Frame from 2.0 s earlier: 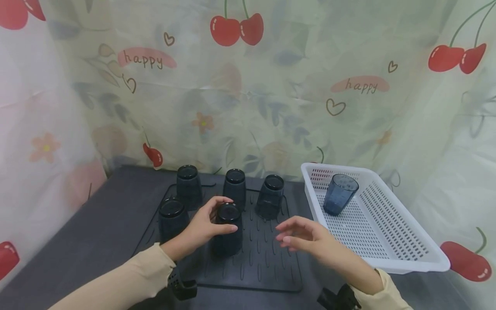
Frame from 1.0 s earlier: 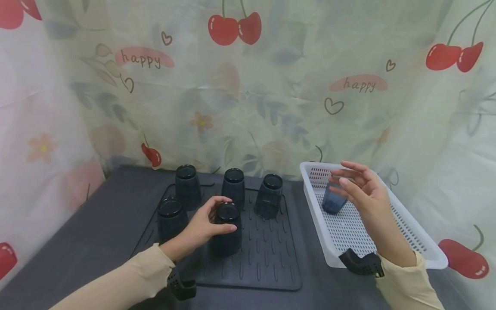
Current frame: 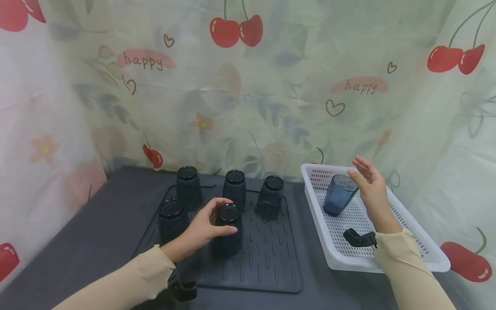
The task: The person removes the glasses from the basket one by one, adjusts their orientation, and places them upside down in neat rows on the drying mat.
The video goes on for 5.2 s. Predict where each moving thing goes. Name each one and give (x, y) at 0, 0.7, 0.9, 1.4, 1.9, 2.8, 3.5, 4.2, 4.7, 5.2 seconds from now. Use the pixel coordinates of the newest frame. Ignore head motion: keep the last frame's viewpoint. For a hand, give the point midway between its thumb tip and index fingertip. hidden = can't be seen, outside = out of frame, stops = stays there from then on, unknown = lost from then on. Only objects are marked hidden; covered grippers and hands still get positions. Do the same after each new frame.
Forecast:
right hand: (347, 161) (348, 167) (344, 168) (340, 173) (339, 176) (339, 181) (341, 184) (341, 186) (340, 190) (338, 192)

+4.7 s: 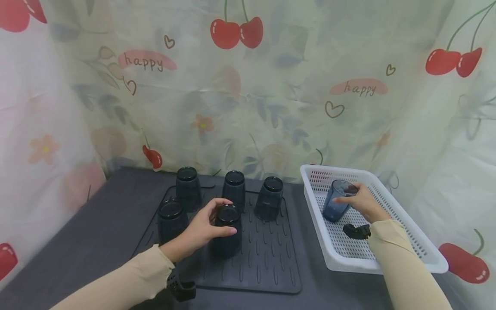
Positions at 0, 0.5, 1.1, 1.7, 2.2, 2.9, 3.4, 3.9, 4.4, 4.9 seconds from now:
dark blue translucent glass: (338, 201) (338, 204) (342, 198) (346, 188) (346, 181) (331, 174) (309, 183) (292, 188) (280, 195) (275, 199)
left hand: (234, 214) (234, 213) (234, 213) (234, 212) (232, 203) (229, 190) (233, 187) (242, 189) (249, 195) (254, 199)
right hand: (339, 192) (337, 193) (341, 187) (349, 178) (354, 172) (341, 165) (318, 173) (306, 181) (295, 189) (292, 193)

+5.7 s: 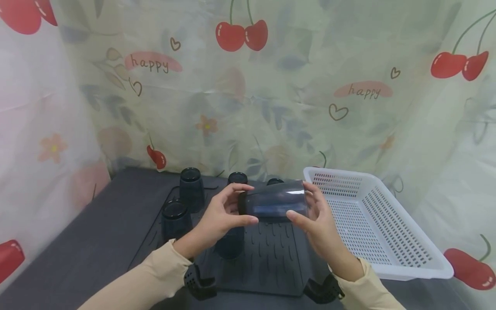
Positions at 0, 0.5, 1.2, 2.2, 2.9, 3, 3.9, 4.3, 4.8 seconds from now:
dark blue translucent glass: (274, 201) (271, 201) (259, 216) (262, 213) (271, 217) (273, 219) (275, 231) (276, 232) (277, 236)
left hand: (255, 201) (251, 195) (253, 191) (261, 190) (278, 198) (280, 201) (284, 213) (284, 215) (287, 218)
right hand: (291, 196) (285, 202) (282, 231) (277, 265) (274, 281) stops

